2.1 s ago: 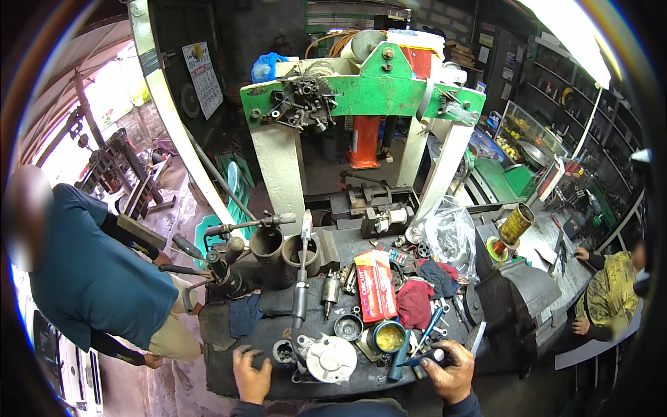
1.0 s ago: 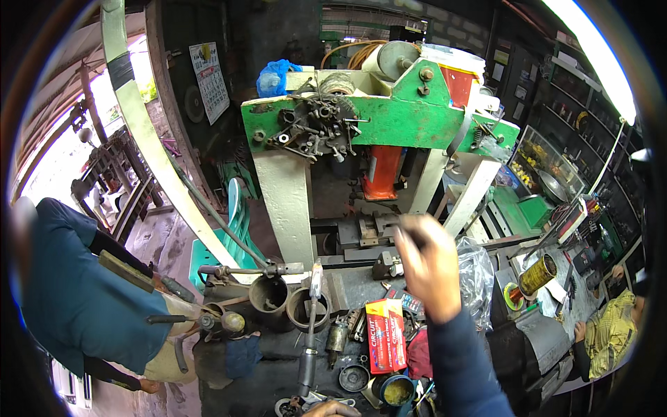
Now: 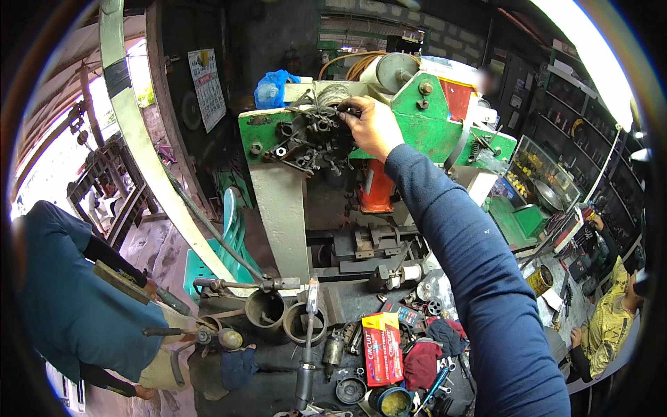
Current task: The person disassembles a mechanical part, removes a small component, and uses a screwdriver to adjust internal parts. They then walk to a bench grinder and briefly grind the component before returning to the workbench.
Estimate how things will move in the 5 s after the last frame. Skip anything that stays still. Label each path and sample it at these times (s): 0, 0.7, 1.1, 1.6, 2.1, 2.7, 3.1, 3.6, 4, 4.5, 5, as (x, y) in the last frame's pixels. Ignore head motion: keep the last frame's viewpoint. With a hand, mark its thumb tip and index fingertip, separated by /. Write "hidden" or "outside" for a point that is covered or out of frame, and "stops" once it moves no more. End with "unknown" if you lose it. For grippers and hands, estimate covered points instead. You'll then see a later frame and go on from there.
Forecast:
right hand: (342, 114)/(341, 106) (340, 113)/(340, 104) (343, 105)/(346, 101) (363, 112)/(364, 109) (351, 157)/(356, 150) (330, 150)/(331, 146) (290, 160)/(292, 155) (316, 159)/(318, 154) (316, 162)/(320, 157) (333, 137)/(341, 134) (328, 130)/(338, 126)

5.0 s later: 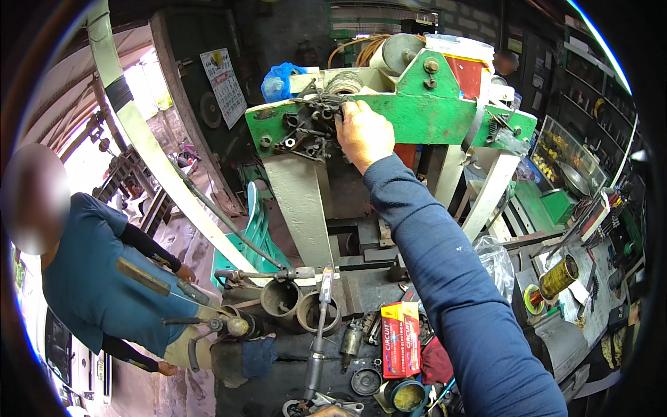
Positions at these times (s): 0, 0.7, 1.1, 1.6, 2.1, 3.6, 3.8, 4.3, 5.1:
blue-handled screwdriver: hidden hidden (381, 212) (353, 408) hidden outside outside (423, 416) (380, 412)
small dark screw: hidden hidden (374, 151) outside outside outside stops
left hand: outside outside outside outside/(303, 410) outside outside outside outside outside
right hand: (337, 118)/(347, 113) (337, 122)/(349, 115) (384, 146)/(374, 160) outside/(322, 408) outside outside/(419, 414) outside/(419, 414) outside/(420, 412) (381, 416)/(383, 413)

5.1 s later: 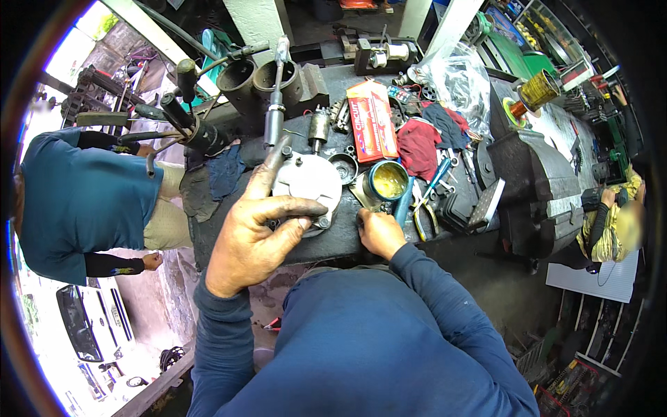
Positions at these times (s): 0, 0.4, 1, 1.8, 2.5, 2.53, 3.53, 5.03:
blue-handled screwdriver: (363, 220) (375, 182) (304, 70) (265, 85) (207, 99) (216, 126) (297, 89) (233, 112)
small dark screw: (298, 162) (298, 162) (249, 172) (252, 167) (240, 177) (242, 175) (249, 157) (274, 163)
left hand: (304, 229)/(318, 208) (312, 230)/(320, 213) (293, 156)/(290, 114) (291, 154)/(284, 114) (289, 152)/(290, 119) (289, 152)/(290, 120) (288, 150)/(289, 113) (284, 144)/(291, 112)
right hand: (365, 225)/(365, 221) (365, 183)/(370, 178) outside outside/(249, 6) unknown

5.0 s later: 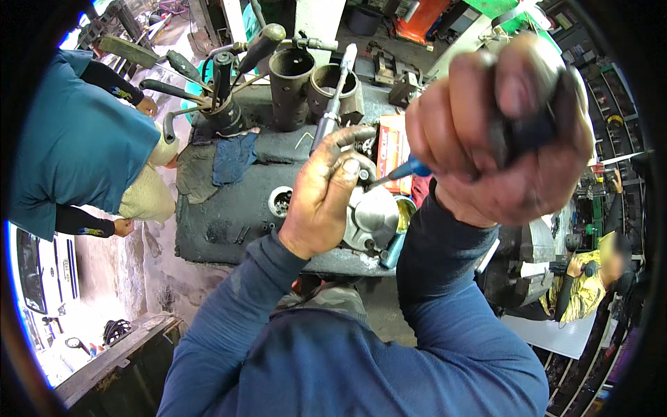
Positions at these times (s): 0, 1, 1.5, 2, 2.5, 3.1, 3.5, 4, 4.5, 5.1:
blue-handled screwdriver: (438, 158) (479, 166) (504, 251) (358, 250) (358, 243) (435, 246) (443, 248) (418, 264) (425, 248) (482, 244)
small dark screw: hidden hidden hidden hidden hidden (397, 242) (409, 247) (376, 258) (380, 237) (373, 240)
left hand: (353, 164)/(365, 133) (353, 172)/(360, 143) (347, 244)/(358, 226) (331, 268)/(339, 245) (310, 276)/(309, 269) (328, 263)/(327, 263) (298, 274)/(296, 261) (299, 242)/(294, 225) (298, 256)/(294, 241) (337, 267)/(330, 241)
right hand: (582, 85)/(523, 117) (602, 120)/(544, 71) (570, 222)/(539, 210) (360, 256)/(364, 251) (356, 249)/(363, 245) (398, 249)/(400, 235) (406, 259)/(410, 240) (376, 267)/(382, 249) (386, 243)/(387, 228) (441, 231)/(460, 191)

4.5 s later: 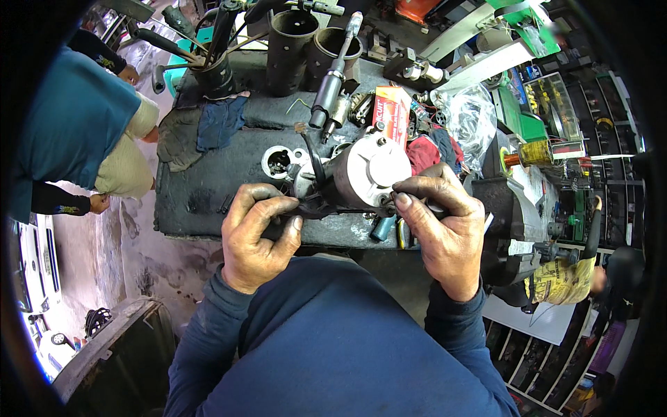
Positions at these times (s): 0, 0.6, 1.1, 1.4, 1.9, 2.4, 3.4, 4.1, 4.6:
blue-handled screwdriver: (438, 208) (496, 207) (479, 209) (477, 205) (471, 200) (465, 198) (456, 206) (365, 218) (364, 214)
small dark screw: (391, 196) (383, 199) (374, 198) (372, 197) (373, 199) (373, 199) (366, 197) (366, 194) (383, 192)
left hand: (294, 220)/(292, 201) (342, 229)/(337, 198) (365, 215)/(375, 187) (364, 220)/(375, 187) (364, 221)/(380, 188) (360, 223)/(376, 186) (352, 205)/(375, 178) (359, 213)/(374, 180) (369, 204)/(379, 185)
right hand: (396, 202)/(398, 188) (457, 190)/(473, 153) (458, 196)/(463, 177) (458, 191)/(462, 175) (452, 187)/(454, 172) (447, 186)/(448, 173) (445, 192)/(443, 179) (387, 220)/(390, 210) (373, 225)/(379, 223)

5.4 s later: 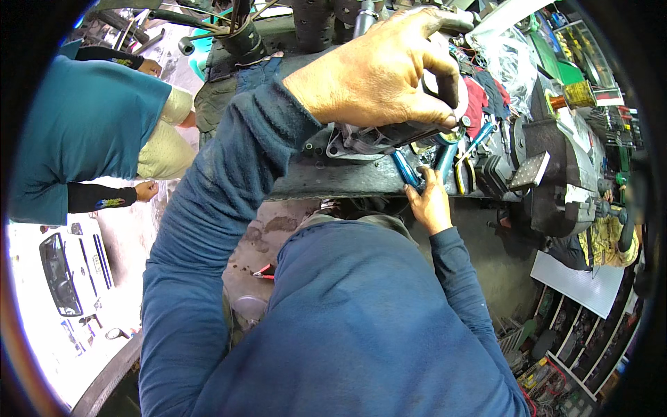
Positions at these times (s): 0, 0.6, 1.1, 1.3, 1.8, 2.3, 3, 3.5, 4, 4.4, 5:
small dark screw: hidden hidden (439, 113) (435, 110) (435, 107) (354, 156) (198, 299) (132, 265) (100, 205) (104, 162) (123, 107)
left hand: (446, 118)/(457, 102) (443, 122)/(457, 100) (432, 127)/(445, 108) (425, 124)/(436, 105) (427, 115)/(436, 96) (350, 177)/(348, 146) (203, 306)/(194, 297) (179, 318)/(178, 316) (140, 298)/(143, 297) (130, 270)/(132, 270) (110, 192)/(113, 194)
right hand: (409, 186)/(422, 169) (415, 194)/(427, 181) (418, 190)/(426, 177) (422, 187)/(429, 173) (412, 183)/(414, 170) (401, 212)/(397, 202) (202, 300)/(202, 295) (132, 265)/(135, 262) (101, 207)/(103, 207) (104, 164)/(107, 163) (123, 108)/(125, 109)

